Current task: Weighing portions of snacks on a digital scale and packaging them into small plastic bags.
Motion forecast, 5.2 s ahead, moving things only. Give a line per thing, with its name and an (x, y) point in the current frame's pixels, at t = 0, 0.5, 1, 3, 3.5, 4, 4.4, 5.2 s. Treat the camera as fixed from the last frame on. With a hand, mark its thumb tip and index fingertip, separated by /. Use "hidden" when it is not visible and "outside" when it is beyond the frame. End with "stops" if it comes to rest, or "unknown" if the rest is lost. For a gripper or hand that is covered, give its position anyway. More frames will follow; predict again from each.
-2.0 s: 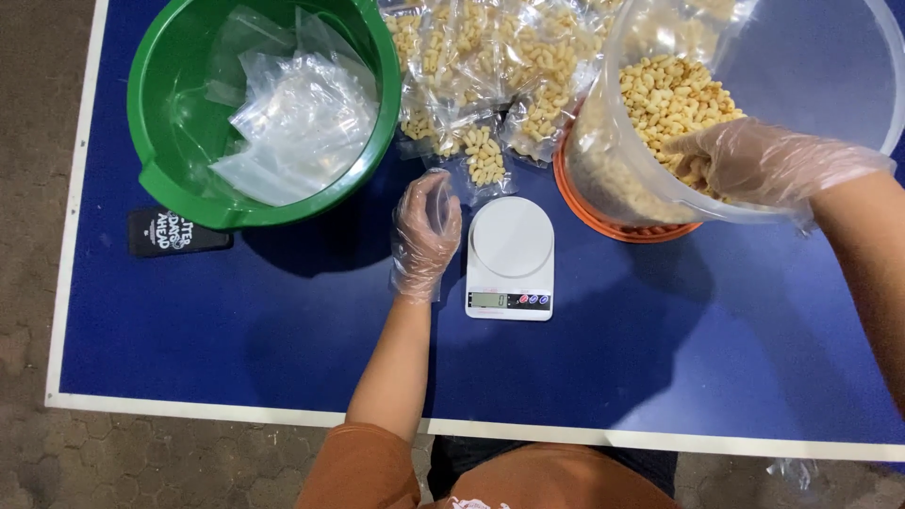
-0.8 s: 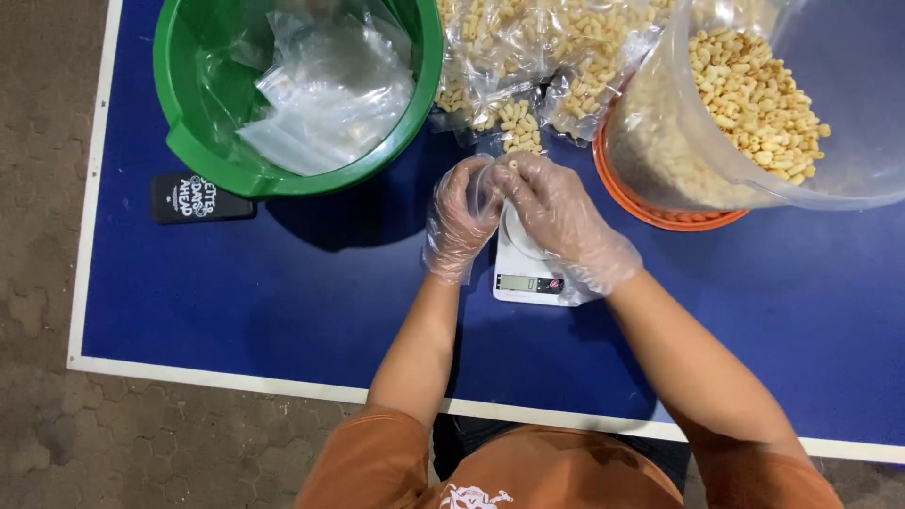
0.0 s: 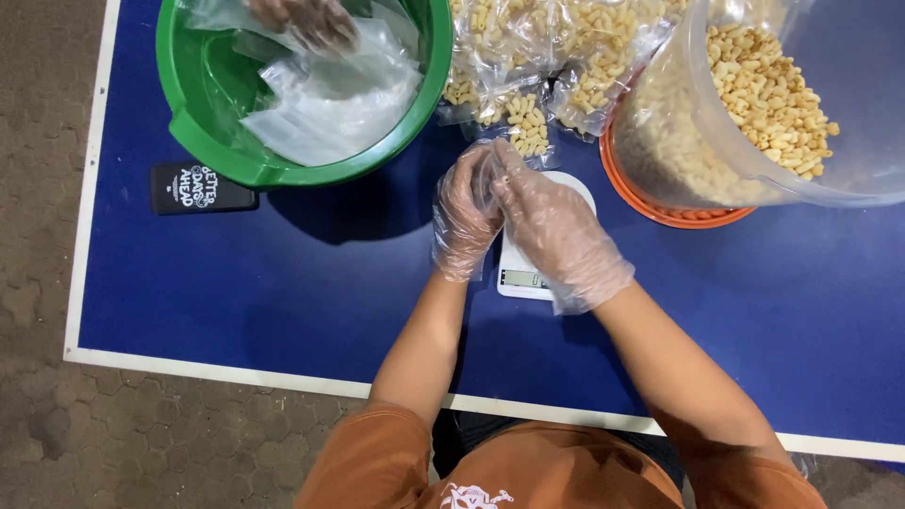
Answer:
small clear plastic bag: (486, 181) (486, 179) (485, 181) (471, 195) (477, 190) (486, 189) (487, 188) (487, 196)
left hand: (512, 176)/(491, 149) (504, 168)/(490, 144) (504, 169)/(492, 145) (502, 167)/(483, 173) (502, 166)/(489, 165) (510, 170)/(497, 164) (517, 175)/(501, 164) (525, 189)/(504, 163)
right hand: (503, 190)/(500, 150) (543, 174)/(543, 120) (526, 165)/(531, 138) unknown

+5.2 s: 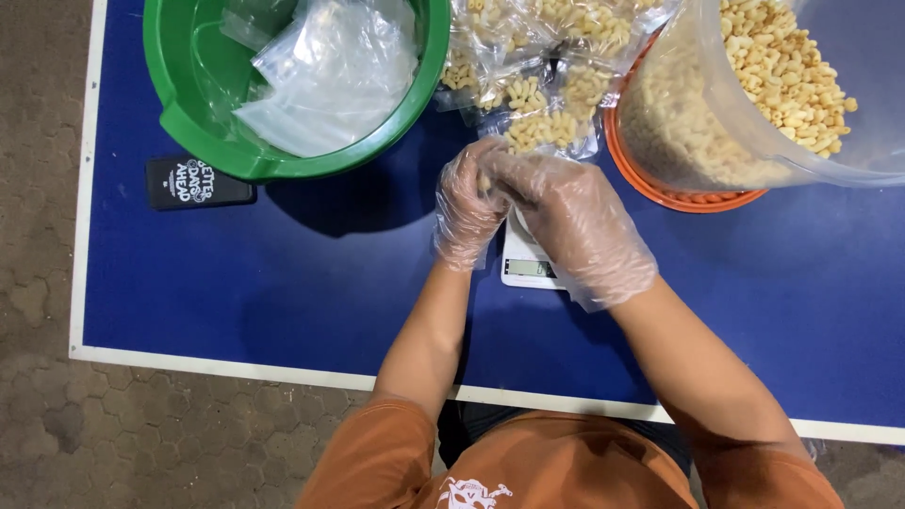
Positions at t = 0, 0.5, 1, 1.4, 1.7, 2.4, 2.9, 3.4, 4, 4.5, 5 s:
small clear plastic bag: (486, 181) (454, 169) (455, 161) (465, 150) (446, 159) (440, 156) (451, 155) (475, 177) (479, 170) (482, 177) (474, 175)
clear packet of yellow snacks: (542, 131) (542, 131) (542, 131) (530, 133) (533, 124) outside stops
left hand: (526, 173)/(504, 145) (474, 151)/(457, 131) (476, 148)/(452, 121) (487, 147)/(460, 116) (467, 151)/(443, 123) (456, 146)/(437, 119) (466, 146)/(448, 119) (497, 147)/(483, 153) (502, 141)/(488, 150) (513, 157)/(497, 151) (511, 173)/(492, 143)
right hand: (513, 193)/(480, 169) (598, 140)/(593, 122) (576, 149)/(614, 105) (542, 137)/(576, 91) (538, 126)/(551, 100) outside (561, 72)/(575, 60) (823, 25)/(815, 21) (760, 80)/(759, 75) (500, 187)/(508, 174) (474, 170)/(483, 159)

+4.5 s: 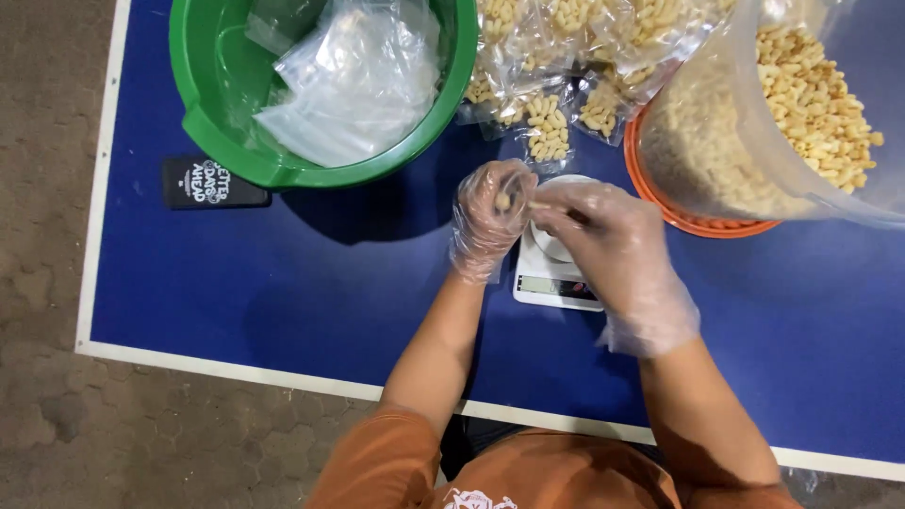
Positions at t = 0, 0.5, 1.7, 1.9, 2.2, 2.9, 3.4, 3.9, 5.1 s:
small clear plastic bag: (506, 198) (499, 195) (498, 172) (502, 171) (511, 166) (512, 175) (510, 170) (513, 163) (522, 169)
left hand: (540, 180)/(523, 172) (538, 197)/(518, 163) (520, 171)/(500, 134) (524, 167)/(510, 137) (527, 160)/(520, 139) (534, 171)/(525, 144) (527, 158)/(517, 134) (537, 151)/(522, 132) (549, 159)/(533, 142)
right hand: (527, 210)/(537, 198) (501, 192)/(511, 182) (782, 203)/(757, 212) (739, 197)/(782, 221) (741, 203)/(763, 228) (802, 178)/(790, 199) (768, 147)/(764, 136) (762, 147)/(774, 141) (539, 159)/(537, 124)

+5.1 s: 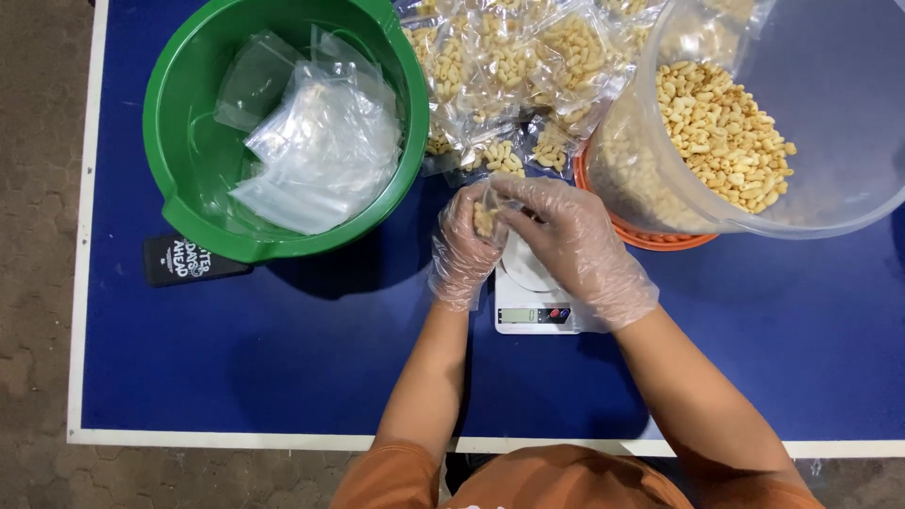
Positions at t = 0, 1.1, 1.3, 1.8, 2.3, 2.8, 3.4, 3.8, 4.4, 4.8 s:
small clear plastic bag: (485, 218) (476, 227) (473, 229) (468, 233) (466, 234) (470, 233) stops
left hand: (507, 207)/(492, 193) (508, 248)/(481, 190) (503, 221)/(478, 205) (494, 206)/(478, 208) (486, 208)/(477, 210) (488, 207)/(479, 208) (498, 215)/(484, 208) (509, 230)/(480, 205) (503, 234)/(481, 201) (503, 227)/(480, 197)
right hand: (498, 212)/(491, 182) (481, 255)/(481, 242) (486, 256)/(483, 246) (648, 160)/(638, 132) (691, 224)/(704, 237) (702, 163)/(693, 156) (510, 235)/(503, 224) (483, 232)/(476, 211) stops

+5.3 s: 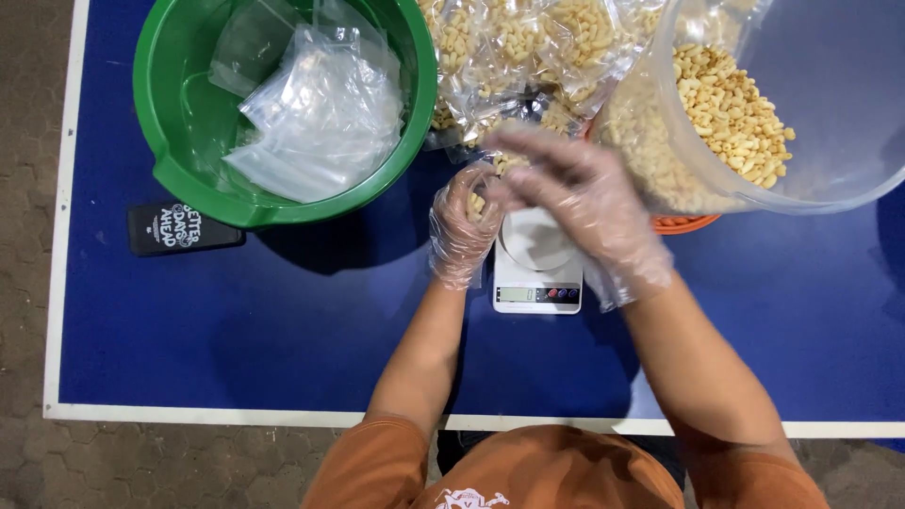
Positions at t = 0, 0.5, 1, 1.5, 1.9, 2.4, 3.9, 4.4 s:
left hand: (501, 192)/(491, 170) (492, 180)/(490, 171) (491, 179)/(490, 170) (494, 179)/(492, 167) (491, 180)/(487, 168) (489, 177)/(486, 165) (489, 178)/(489, 168) (504, 182)/(490, 168)
right hand: (507, 173)/(498, 131) (706, 168)/(677, 160) (708, 131)/(684, 149) (742, 89)/(716, 73) (516, 174)/(497, 148) (539, 163)/(519, 105) (747, 33)/(756, 78) (488, 192)/(482, 149)

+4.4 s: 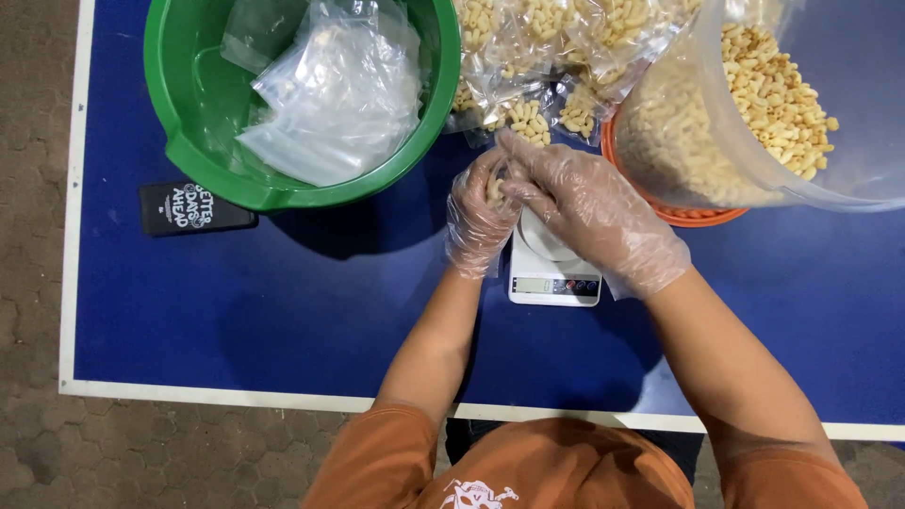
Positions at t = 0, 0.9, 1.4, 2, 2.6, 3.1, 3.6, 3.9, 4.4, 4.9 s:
small clear plastic bag: (496, 188) hidden hidden (571, 226) (570, 220) (570, 220) (570, 220) (570, 222) (586, 255) (559, 266)
left hand: (527, 171)/(512, 155) (587, 242)/(593, 227) (592, 275)/(619, 234) (556, 226)/(553, 196) (503, 155)/(492, 146) (513, 165)/(504, 154) (526, 175)/(510, 157) (533, 214)/(525, 196) (570, 263)/(570, 249) (600, 240)/(589, 237)
right hand: (511, 181)/(505, 135) (551, 296)/(566, 265) (574, 300)/(565, 266) (620, 213)/(630, 208) (664, 214)/(656, 237) (658, 210)/(656, 234) (661, 211)/(641, 219) (621, 229)/(622, 236) (629, 245)/(629, 250) (598, 235)/(604, 244)

